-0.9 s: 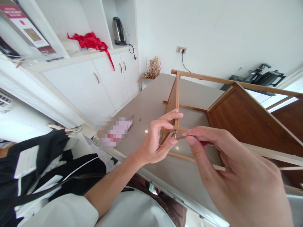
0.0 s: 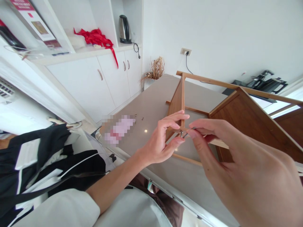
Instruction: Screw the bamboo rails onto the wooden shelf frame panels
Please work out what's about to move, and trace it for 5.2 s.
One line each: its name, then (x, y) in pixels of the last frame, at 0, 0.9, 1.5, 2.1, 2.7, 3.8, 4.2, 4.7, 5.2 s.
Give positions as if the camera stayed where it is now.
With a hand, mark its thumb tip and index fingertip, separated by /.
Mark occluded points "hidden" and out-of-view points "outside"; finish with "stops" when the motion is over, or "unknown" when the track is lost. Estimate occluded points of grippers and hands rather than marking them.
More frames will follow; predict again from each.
metal hex key: (185, 136) (183, 135) (187, 139) (190, 140) (191, 142) (187, 137) (185, 136) (191, 140) (190, 138)
right hand: (199, 135)/(194, 134) (199, 131)/(195, 130) (199, 142)/(202, 138) (199, 146)/(205, 141) (198, 149)/(202, 145) (201, 142)/(197, 138) (200, 140)/(193, 138) (200, 146)/(204, 141) (200, 144)/(203, 138)

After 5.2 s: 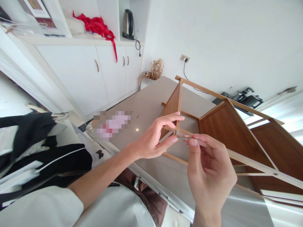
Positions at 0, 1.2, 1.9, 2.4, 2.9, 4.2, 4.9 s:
metal hex key: (184, 137) (180, 136) (179, 136) (176, 136) (175, 136) (183, 138) (180, 141)
right hand: (191, 143)/(194, 138) (190, 137)/(189, 133) (191, 139)/(188, 134) (189, 139)/(183, 134) (185, 139)/(182, 131) (191, 142)/(194, 138) (186, 148)/(184, 146)

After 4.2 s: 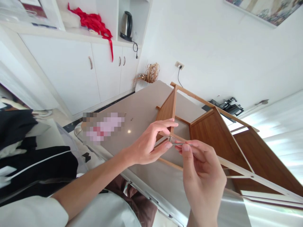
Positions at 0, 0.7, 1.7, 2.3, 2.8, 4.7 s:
metal hex key: (177, 144) (173, 147) (161, 169) (161, 167) (159, 168) hidden
silver screw: (132, 119) (132, 119) hidden (133, 119) (138, 107) hidden
left hand: (169, 146)/(170, 136) (168, 145)/(171, 136) (155, 118)/(154, 114) (134, 120)/(134, 117) (136, 112)/(135, 110) unknown
right hand: (184, 148)/(187, 144) (179, 153)/(177, 151) (168, 177)/(164, 175) (169, 173)/(165, 171) (166, 175)/(161, 171) unknown

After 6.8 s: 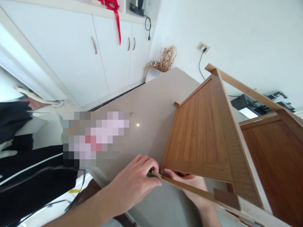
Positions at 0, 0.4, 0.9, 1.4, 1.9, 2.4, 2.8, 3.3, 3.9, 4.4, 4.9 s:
metal hex key: hidden hidden hidden hidden hidden (175, 198) (161, 195) (161, 190) stops
left hand: (156, 180)/(157, 186) (157, 177)/(159, 181) (160, 180)/(162, 175) (157, 178)/(170, 151) (157, 177)/(165, 161) (156, 177)/(162, 165) (155, 175)/(157, 179) (155, 175)/(159, 179) (155, 176)/(157, 177) (154, 181)/(158, 182) (158, 190)/(153, 178)
right hand: (166, 170)/(166, 172) (166, 170)/(167, 172) (181, 182)/(175, 174) (166, 180)/(167, 177) (167, 182)/(171, 177) (180, 213)/(178, 203) (168, 205)/(167, 198) (167, 201)/(166, 194) (167, 199)/(166, 192) (166, 198)/(169, 192) (171, 199)/(171, 196)

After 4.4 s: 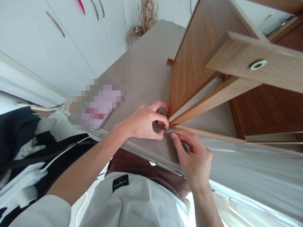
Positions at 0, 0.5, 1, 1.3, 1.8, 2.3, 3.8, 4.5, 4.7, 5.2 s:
left hand: (161, 130)/(165, 130) (166, 135)/(160, 128) (160, 126)/(158, 124) (160, 126)/(159, 127) (160, 128)/(162, 130) stops
right hand: (174, 137)/(176, 134) (178, 137)/(178, 137) (179, 137)/(178, 136) (176, 138)/(176, 136) (176, 136)/(175, 134) (175, 135)/(178, 131) (174, 140)/(170, 134) (177, 140)/(166, 134) (176, 140)/(170, 134) (174, 138)/(170, 132)

